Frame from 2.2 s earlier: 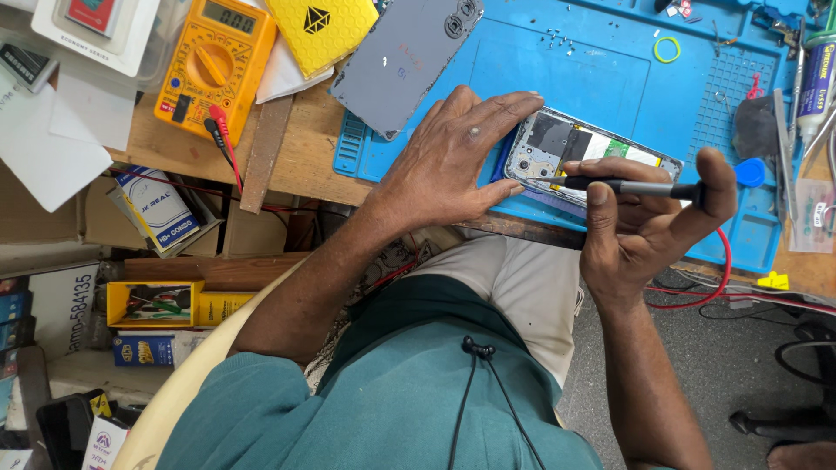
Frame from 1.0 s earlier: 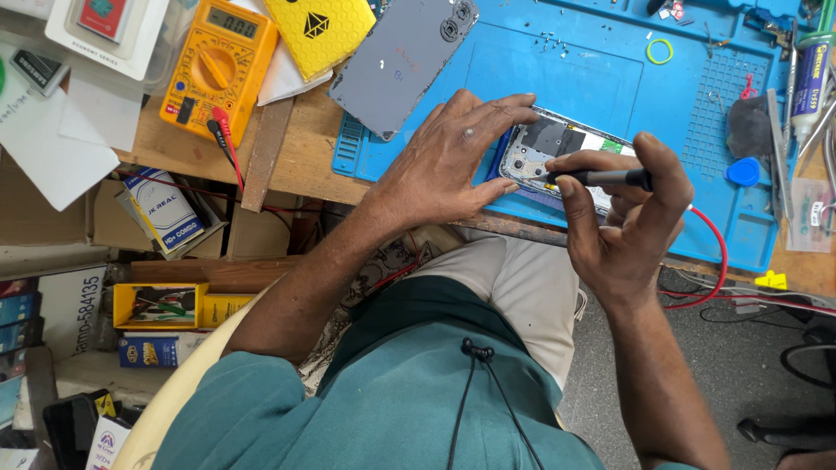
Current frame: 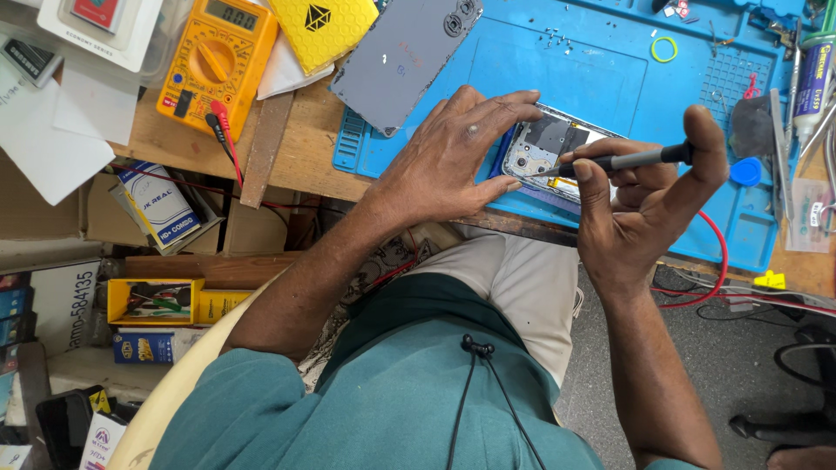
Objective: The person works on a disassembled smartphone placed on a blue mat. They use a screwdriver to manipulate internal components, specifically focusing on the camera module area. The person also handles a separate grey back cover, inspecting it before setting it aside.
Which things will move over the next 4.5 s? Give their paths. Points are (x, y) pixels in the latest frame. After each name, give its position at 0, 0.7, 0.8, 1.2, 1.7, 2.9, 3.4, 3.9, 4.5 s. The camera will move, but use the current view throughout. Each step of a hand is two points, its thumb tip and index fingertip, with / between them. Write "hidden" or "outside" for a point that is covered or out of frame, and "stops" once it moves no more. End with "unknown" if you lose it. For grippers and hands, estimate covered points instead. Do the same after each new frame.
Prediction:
black and silver precision screwdriver: (617, 162) (618, 157) (617, 157) (591, 166) (630, 158) (624, 155) (616, 163) (630, 168) (645, 160)
left hand: (508, 192)/(537, 112) (509, 192)/(538, 112) (510, 193)/(537, 111) (511, 192)/(537, 114) (510, 188)/(530, 141) (514, 179)/(511, 167) (511, 177)/(505, 166) (512, 176)/(518, 147) (518, 152)/(517, 142)
right hand: (583, 162)/(689, 128) (583, 162)/(692, 131) (582, 163)/(692, 131) (553, 166)/(637, 135) (609, 159)/(706, 127) (604, 153)/(707, 128) (592, 163)/(684, 142) (611, 167)/(726, 151) (631, 159)/(753, 145)

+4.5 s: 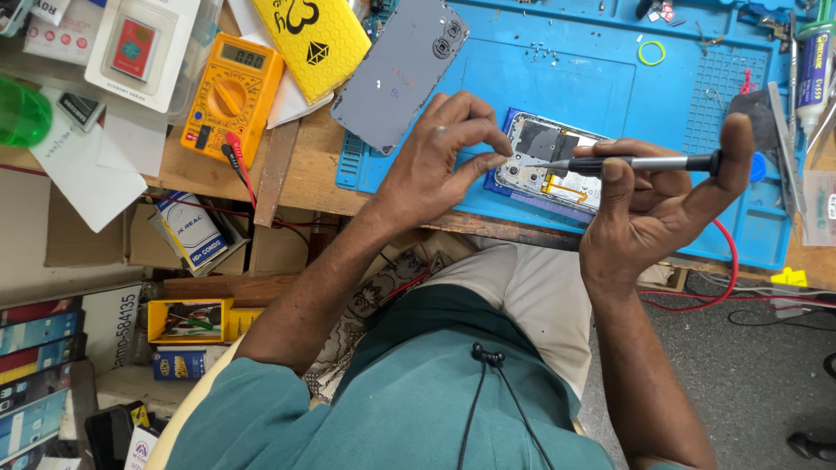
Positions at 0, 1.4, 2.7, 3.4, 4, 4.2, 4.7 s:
black and silver precision screwdriver: (624, 164) (604, 145) (606, 103) (593, 105) (557, 77) (561, 83) (550, 68)
left hand: (503, 164)/(501, 154) (489, 121)/(480, 120) (519, 217)/(516, 108) (514, 212)/(510, 113) (511, 212)/(507, 112) stops
right hand: (611, 164)/(728, 144) (580, 148)/(708, 129) (575, 103)/(661, 57) (565, 102)/(640, 58) (534, 88)/(562, 6) (531, 89)/(569, 8) (526, 85)/(558, 4)

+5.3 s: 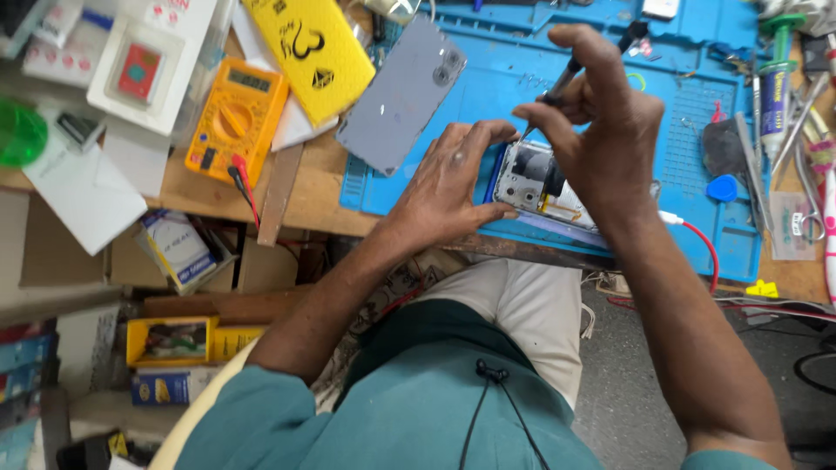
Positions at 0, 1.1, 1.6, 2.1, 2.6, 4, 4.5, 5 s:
black and silver precision screwdriver: (554, 95) (545, 99) (544, 91) (646, 25) (610, 14) (595, 102) (561, 119) (543, 110)
right hand: (523, 106)/(560, 44) (524, 115)/(556, 46) (522, 104)/(552, 29) (623, 35)/outside (589, 24)/outside (564, 106)/(646, 51) (529, 125)/(589, 75) (531, 131)/(543, 75)

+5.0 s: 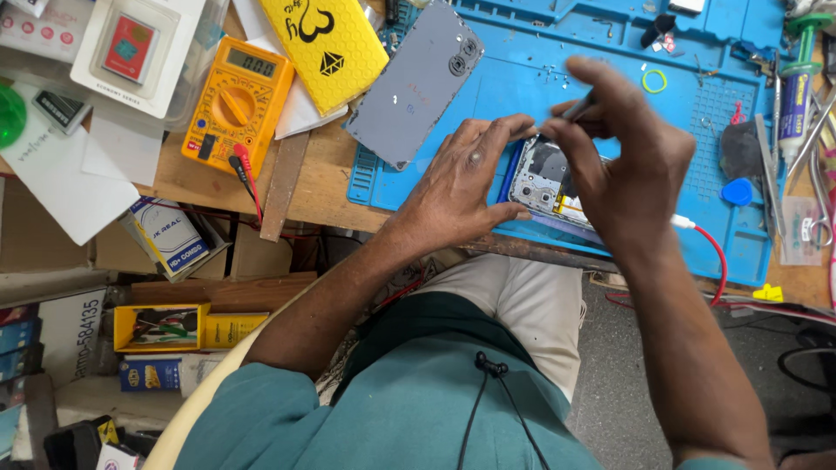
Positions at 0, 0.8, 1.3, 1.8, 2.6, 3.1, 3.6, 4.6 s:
black and silver precision screwdriver: (571, 114) (569, 105) (555, 116) (570, 110) (675, 22) (634, 13) (657, 59) (613, 131)
right hand: (555, 134)/(576, 77) (542, 122)/(574, 56) (531, 125)/(560, 67) (553, 129)/(580, 67) (652, 26)/outside (620, 16)/outside (641, 76)/(737, 4) (591, 134)/(667, 88)

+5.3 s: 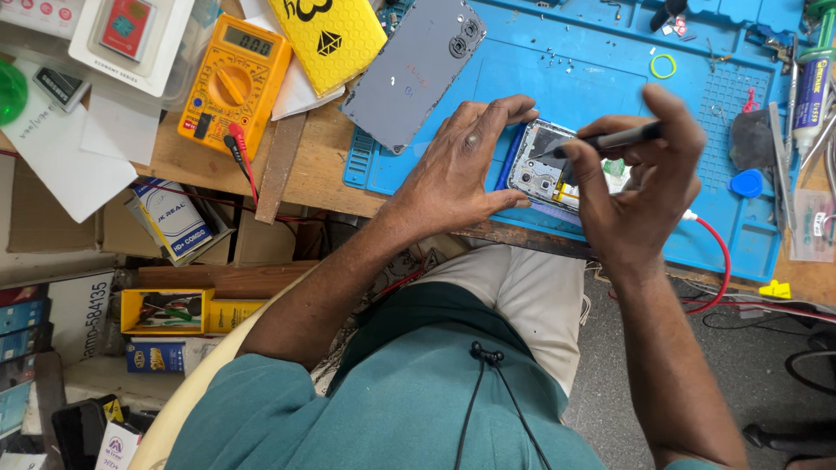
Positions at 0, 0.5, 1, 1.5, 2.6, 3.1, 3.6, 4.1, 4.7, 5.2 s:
black and silver precision screwdriver: (604, 141) (565, 131) (562, 130) (567, 134) (561, 124) (612, 105) (674, 14) (667, 18) (666, 155) (641, 163)
left hand: (526, 209)/(529, 101) (525, 206)/(528, 98) (525, 201)/(532, 95) (525, 204)/(532, 102) (525, 203)/(534, 99) (523, 198)/(534, 97) (522, 195)/(540, 105) (524, 194)/(542, 102) (521, 197)/(538, 160) (521, 197)/(528, 172)
right hand: (572, 145)/(649, 101) (538, 145)/(561, 93) (536, 138)/(576, 83) (542, 152)/(571, 99) (536, 143)/(565, 86) (588, 114)/(671, 45) (660, 19)/outside (652, 24)/outside (641, 158)/(754, 136) (614, 163)/(717, 135)

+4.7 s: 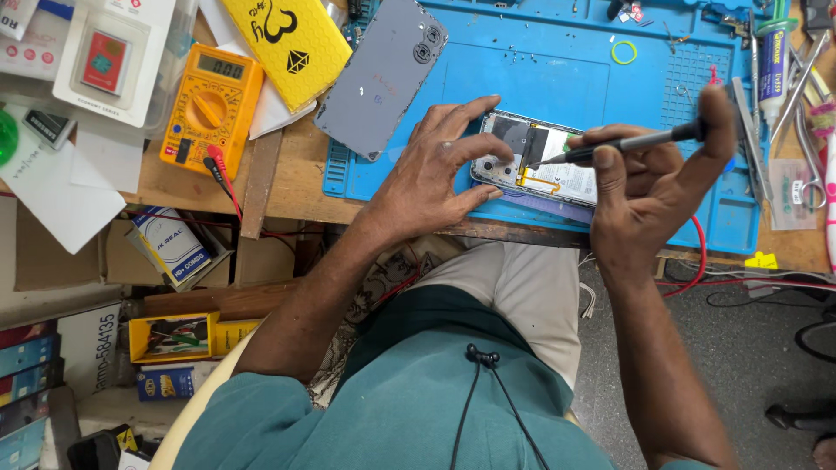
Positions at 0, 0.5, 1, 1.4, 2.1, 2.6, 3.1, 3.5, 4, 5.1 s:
black and silver precision screwdriver: (622, 145) (598, 155) (590, 159) (577, 160) (547, 142) (547, 140) (550, 139) (551, 140) (569, 138) (609, 15)
left hand: (494, 198)/(505, 161) (495, 198)/(498, 174) (495, 198)/(497, 172) (495, 197)/(498, 172) (495, 194)/(497, 170) (494, 195)/(500, 127) (494, 193)/(498, 117) (498, 191)/(500, 105) (494, 192)/(495, 112) (496, 195)/(497, 119)
right hand: (601, 150)/(699, 119) (574, 158)/(661, 122) (569, 163)/(649, 129) (546, 163)/(614, 117) (522, 146)/(553, 99) (523, 146)/(561, 86) (530, 161)/(552, 104) (522, 153)/(563, 95) (544, 152)/(598, 99) (593, 25)/outside

